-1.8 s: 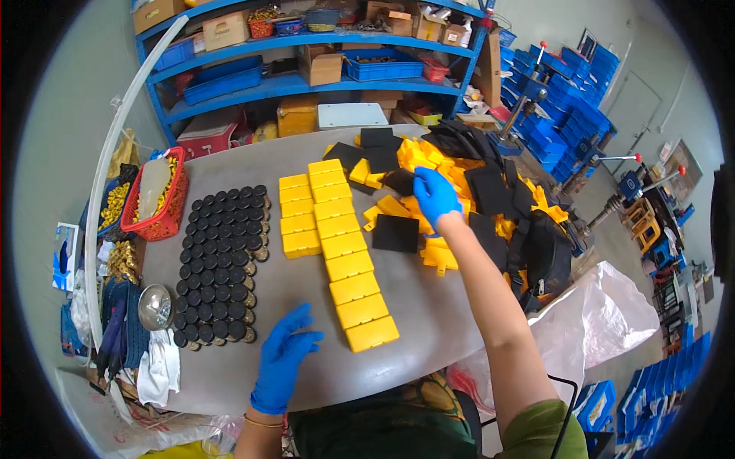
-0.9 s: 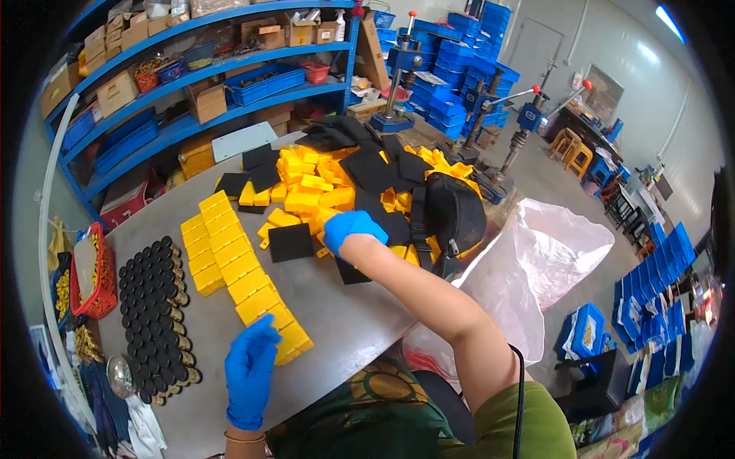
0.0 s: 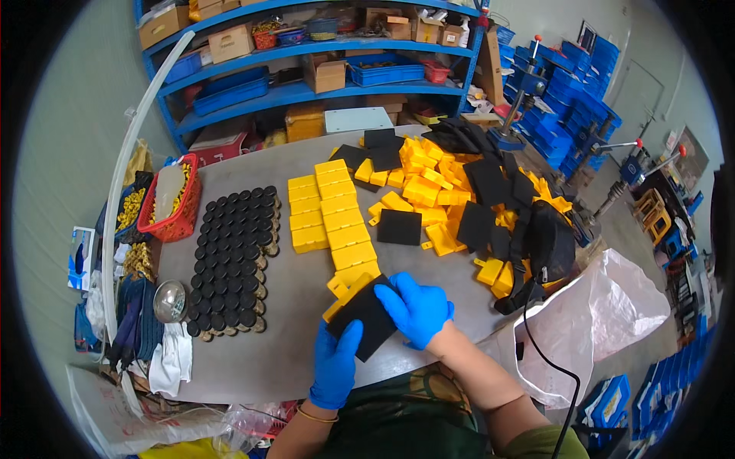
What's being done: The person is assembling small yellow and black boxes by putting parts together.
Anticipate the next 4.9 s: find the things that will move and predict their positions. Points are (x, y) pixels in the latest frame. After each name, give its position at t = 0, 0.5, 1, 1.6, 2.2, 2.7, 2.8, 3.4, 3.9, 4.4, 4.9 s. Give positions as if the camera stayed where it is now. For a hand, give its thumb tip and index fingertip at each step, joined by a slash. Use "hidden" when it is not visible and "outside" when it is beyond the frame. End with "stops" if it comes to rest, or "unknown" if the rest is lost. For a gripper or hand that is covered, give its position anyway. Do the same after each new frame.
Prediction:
yellow hinged plastic box: (348, 291) (343, 305) (349, 306) (329, 310) (310, 325) (301, 326) (305, 325) (312, 325) (327, 346) (333, 359) (313, 339)
black foam sheet: (365, 318) (369, 336) (366, 335) (348, 318) (312, 325) (302, 325) (306, 324) (308, 317) (326, 343) hidden hidden
metal fitting with black cap: hidden hidden hidden hidden (264, 242) (282, 254) (289, 255) (326, 334) (331, 346) hidden hidden
left hand: (352, 323)/(346, 302) (360, 329)/(358, 306) (348, 326)/(354, 311) (344, 333)/(349, 311) (291, 327)/(303, 312) (311, 342)/(294, 317) (313, 339)/(297, 314) (312, 336)/(311, 306) (313, 346)/(317, 320) (326, 350)/(341, 348) (327, 338)/(327, 324)
right hand: (382, 295)/(390, 287) (369, 322)/(355, 291) (365, 316)/(370, 286) (371, 331)/(351, 283) (298, 264)/(297, 258) (280, 257)/(280, 239) (294, 257)/(293, 239) (355, 335)/(331, 307) (349, 358)/(320, 319) (355, 364)/(321, 339) (323, 350)/(311, 324)

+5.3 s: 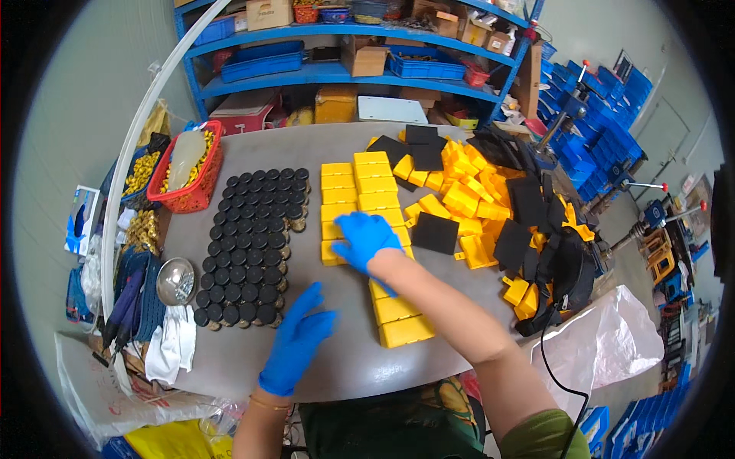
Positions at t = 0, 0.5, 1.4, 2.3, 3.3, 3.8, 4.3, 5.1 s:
yellow hinged plastic box: hidden (471, 189) (391, 312) (368, 315) (327, 342) (338, 330) (357, 355) (353, 368)
black foam sheet: (435, 233) (435, 233) (432, 236) (395, 342) (331, 337) (334, 316) (352, 341) hidden
metal fitting with black cap: hidden hidden hidden (301, 223) (301, 221) (345, 332) (363, 356) hidden
left hand: (325, 322)/(317, 290) (342, 337)/(343, 312) (358, 306)/(371, 287) (366, 332)/(369, 314) (313, 337)/(327, 324) (332, 334)/(334, 304) (343, 356)/(343, 326) (355, 366)/(365, 350)
right hand: (354, 235)/(353, 220) (453, 208)/(461, 183) (434, 239)/(449, 212) (390, 310)/(392, 288) (303, 227)/(302, 208) (371, 332)/(351, 305) (382, 362)/(357, 311) (362, 376)/(340, 342)

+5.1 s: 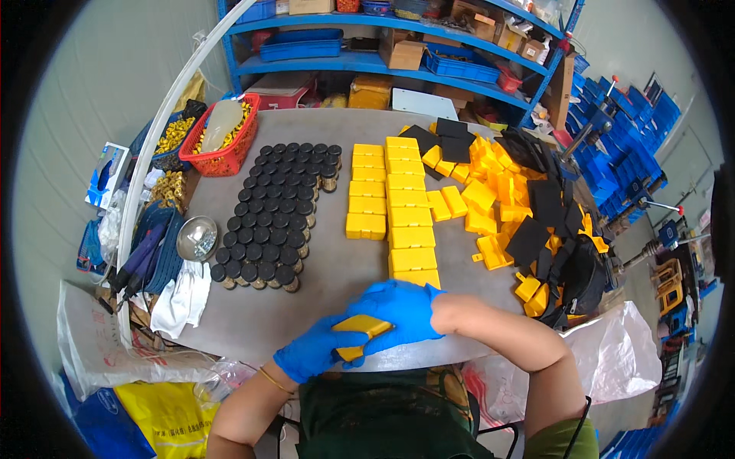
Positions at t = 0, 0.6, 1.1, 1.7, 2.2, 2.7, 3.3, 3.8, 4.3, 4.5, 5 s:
yellow hinged plastic box: (361, 333) (359, 243) (368, 242) stops
yellow hinged plastic box: (446, 204) (446, 204) (444, 197) (416, 279) (383, 252) (387, 274) (363, 272) (339, 278) (359, 285) (344, 290) (367, 293)
black foam sheet: (527, 241) (527, 241) (527, 241) (526, 244) (405, 282) (406, 312) (368, 277) (343, 282) (358, 283) (343, 287) (363, 281)
metal fitting with black cap: hidden hidden hidden hidden (330, 178) (330, 178) (330, 178) (330, 178) (326, 188) (328, 204) (374, 307)
left hand: (362, 334)/(373, 323) (353, 279)/(344, 250) (360, 269)/(365, 252) (395, 279)/(402, 259) (389, 283)/(398, 262) (383, 295)/(388, 277) (372, 301)/(359, 262) (319, 278)/(331, 265) (343, 285)/(348, 276) (338, 291)/(340, 282) (353, 306)/(356, 275)
right hand: (368, 345)/(350, 310) (367, 241)/(370, 219) (433, 216)/(426, 200) (516, 223)/(530, 204) (430, 322)/(411, 309) (410, 281)/(411, 251) (375, 268)/(365, 243) (335, 181)/(336, 168) (328, 201)/(329, 181) (331, 214)/(333, 196) (394, 305)/(380, 258)

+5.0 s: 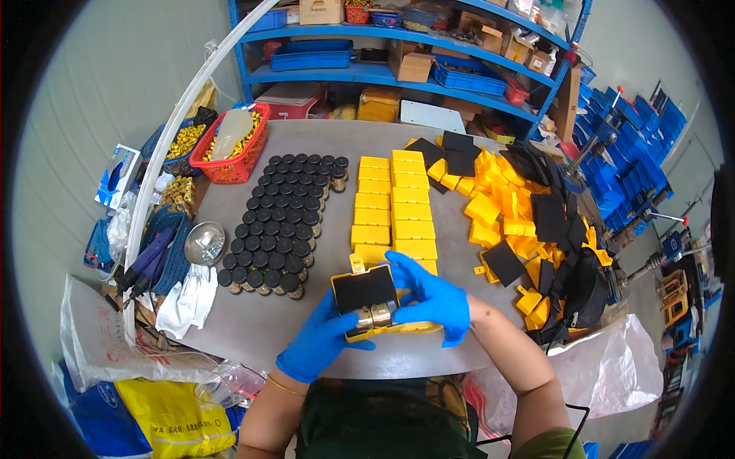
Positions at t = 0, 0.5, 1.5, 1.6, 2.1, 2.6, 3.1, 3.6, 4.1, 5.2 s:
yellow hinged plastic box: (366, 302) (371, 338) (350, 284) (360, 276) (369, 273) stops
yellow hinged plastic box: (482, 209) (482, 209) (482, 209) (482, 209) (480, 211) (395, 270) (392, 290) (379, 292) (361, 283) (342, 288)
black foam sheet: (503, 263) (503, 263) (503, 263) (503, 263) (503, 263) (503, 263) (492, 252) (392, 323) (369, 289) (346, 289)
metal fitting with black cap: (373, 316) (371, 335) hidden hidden hidden hidden hidden hidden hidden hidden
metal fitting with black cap: (339, 178) (339, 178) (339, 178) (339, 178) (339, 178) (339, 178) (339, 178) (339, 178) (339, 178) (336, 209)
left hand: (353, 314)/(357, 284) (353, 326)/(372, 309) (362, 300)/(356, 279) (362, 291)/(354, 265) (357, 288)/(347, 262) (385, 272)/(398, 256) (371, 294)/(381, 274) (378, 311)/(381, 295) (375, 315)/(368, 282) (333, 293)/(340, 283)
right hand: (393, 314)/(382, 268) (389, 351)/(371, 309) (358, 308)/(355, 279) (361, 288)/(364, 259) (475, 219)/(475, 205) (434, 274)/(439, 245) (493, 271)/(503, 253) (400, 294)/(417, 282) (379, 304)/(379, 253) (339, 216)/(346, 202)

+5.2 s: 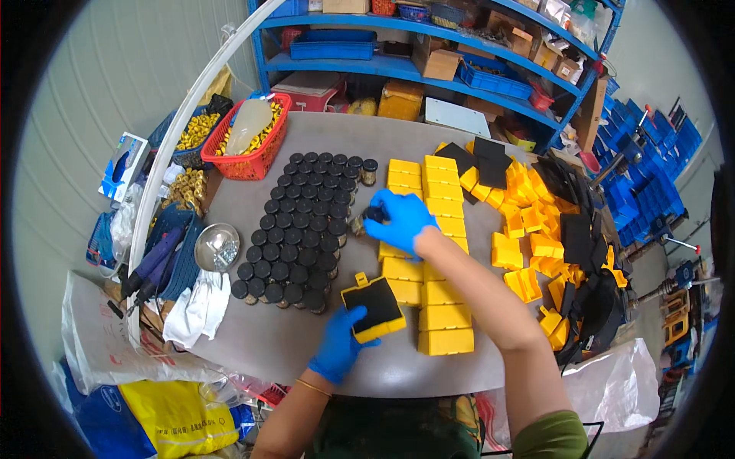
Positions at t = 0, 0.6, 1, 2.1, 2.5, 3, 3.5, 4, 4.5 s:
yellow hinged plastic box: (373, 309) (403, 344) (412, 376) (397, 314) (404, 316) stops
yellow hinged plastic box: (506, 251) (506, 251) (506, 251) (506, 251) (506, 246) (457, 315) (449, 302) (411, 308) (389, 294)
black foam sheet: (372, 304) (396, 330) hidden hidden hidden hidden hidden hidden hidden
black foam sheet: hidden hidden hidden (570, 299) (570, 299) (570, 296) (420, 334) (414, 345) (392, 298)
metal fitting with black cap: (367, 219) (404, 351) (401, 369) hidden hidden hidden hidden hidden hidden
left hand: (361, 310)/(366, 297) (387, 352)/(388, 317) (395, 375)/(413, 354) (388, 330)/(380, 295) (384, 315)/(375, 280) (437, 326)/(436, 303) (417, 329)/(421, 304) (398, 319)/(411, 309) (384, 325)/(385, 285)
right hand: (371, 227)/(377, 211) (424, 358)/(405, 302) (430, 382)/(409, 344) (439, 281)/(444, 259) (499, 264)/(504, 236) (558, 298)/(574, 286) (445, 369)/(447, 340) (431, 321)/(435, 295) (400, 310)/(402, 258)

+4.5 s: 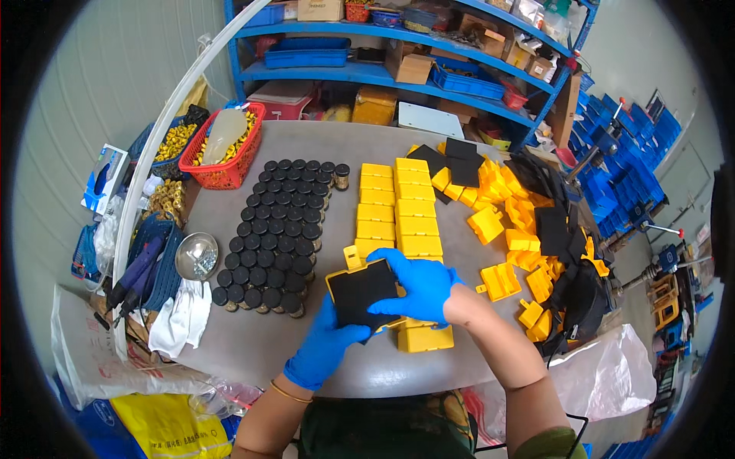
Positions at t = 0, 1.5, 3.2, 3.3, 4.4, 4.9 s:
yellow hinged plastic box: (362, 293) (385, 348) (368, 343) (370, 341) (381, 338) (381, 338)
yellow hinged plastic box: (500, 281) (500, 281) (500, 281) (500, 281) (297, 336) (321, 319)
black foam sheet: (365, 297) (378, 335) hidden hidden hidden hidden
metal fitting with black cap: (341, 176) (380, 354) hidden hidden hidden hidden
bunch of black foam sheets: (554, 231) (554, 231) (554, 231) (554, 231) (537, 236) (495, 240)
left hand: (360, 324)/(359, 286) (374, 360)/(374, 323) (363, 364)/(344, 317) (364, 363)/(346, 317) (295, 345)/(292, 313) (321, 326)/(317, 298)
right hand: (373, 308)/(374, 258) (404, 362)/(383, 309) (370, 355)/(370, 330) (372, 353)/(372, 327) (576, 211)/(581, 209) (516, 226)/(522, 213)

